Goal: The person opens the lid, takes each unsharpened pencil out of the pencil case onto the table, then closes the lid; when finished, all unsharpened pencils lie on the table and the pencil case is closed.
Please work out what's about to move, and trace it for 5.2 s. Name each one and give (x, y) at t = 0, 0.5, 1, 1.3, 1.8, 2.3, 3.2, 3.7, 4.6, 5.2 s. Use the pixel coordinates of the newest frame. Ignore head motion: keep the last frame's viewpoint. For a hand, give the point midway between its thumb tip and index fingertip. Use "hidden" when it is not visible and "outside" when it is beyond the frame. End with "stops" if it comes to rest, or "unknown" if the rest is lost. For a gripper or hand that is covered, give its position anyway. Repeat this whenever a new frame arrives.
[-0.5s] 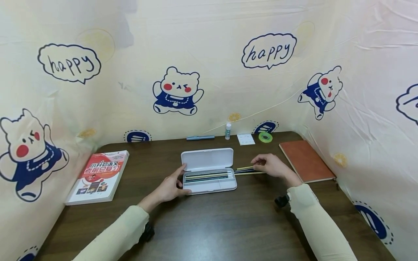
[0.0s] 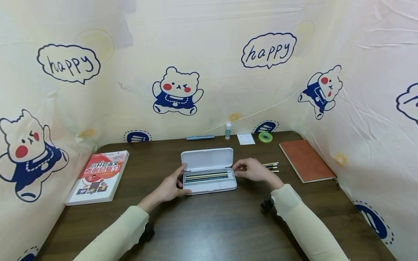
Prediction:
teal green pencil: (206, 179) (206, 179) (206, 179) (206, 179) (207, 178) (220, 175) (252, 171) (257, 174) stops
right hand: (228, 172) (220, 178) (219, 179) (219, 179) (220, 178) (231, 173) (264, 170) (268, 173) (264, 172) (245, 170)

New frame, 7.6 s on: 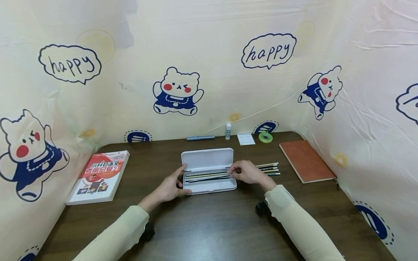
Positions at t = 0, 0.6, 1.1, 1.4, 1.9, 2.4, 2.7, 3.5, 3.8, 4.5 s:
black pencil: (212, 178) (233, 171) (250, 170) (257, 172) (258, 177) stops
right hand: (224, 175) (243, 169) (262, 168) (269, 171) (270, 176) (268, 174) (265, 171) (237, 169) (226, 174) (218, 180)

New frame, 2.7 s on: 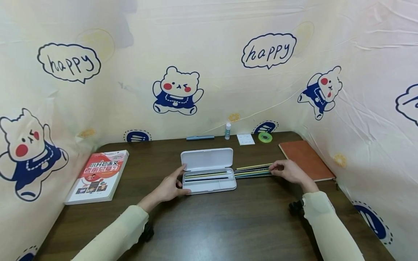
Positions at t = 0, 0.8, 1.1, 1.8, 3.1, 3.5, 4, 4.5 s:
dark blue pencil: (207, 179) (207, 179) (207, 179) (207, 179) (217, 176) (231, 174) (249, 173) (257, 179)
right hand: (264, 171) (237, 169) (226, 173) (218, 179) (227, 175) (241, 173) (259, 173) (267, 177)

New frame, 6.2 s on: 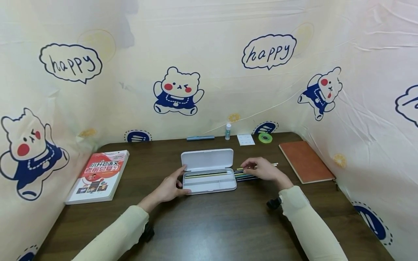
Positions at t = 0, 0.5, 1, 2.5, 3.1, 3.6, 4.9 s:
pink pencil: (207, 178) (207, 178) (207, 177) (210, 179) (228, 173) (244, 173) (258, 181)
right hand: (236, 169) (224, 174) (219, 179) (221, 177) (237, 172) (255, 173) (267, 179)

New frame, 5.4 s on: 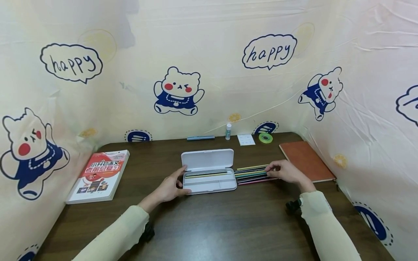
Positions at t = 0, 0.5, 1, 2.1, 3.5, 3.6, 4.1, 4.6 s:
yellow pencil: (207, 175) (207, 175) (207, 175) (207, 175) (229, 174) (235, 173) (253, 174) (259, 182)
right hand: (260, 172) (240, 170) (224, 172) (219, 181) (241, 172) (245, 172) (264, 174) (270, 179)

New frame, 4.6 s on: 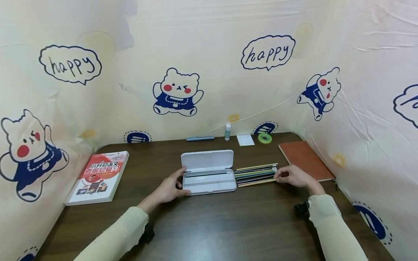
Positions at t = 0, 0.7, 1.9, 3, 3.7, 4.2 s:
right hand: (269, 180) (267, 179) (228, 173) (218, 178) (217, 178) (219, 182)

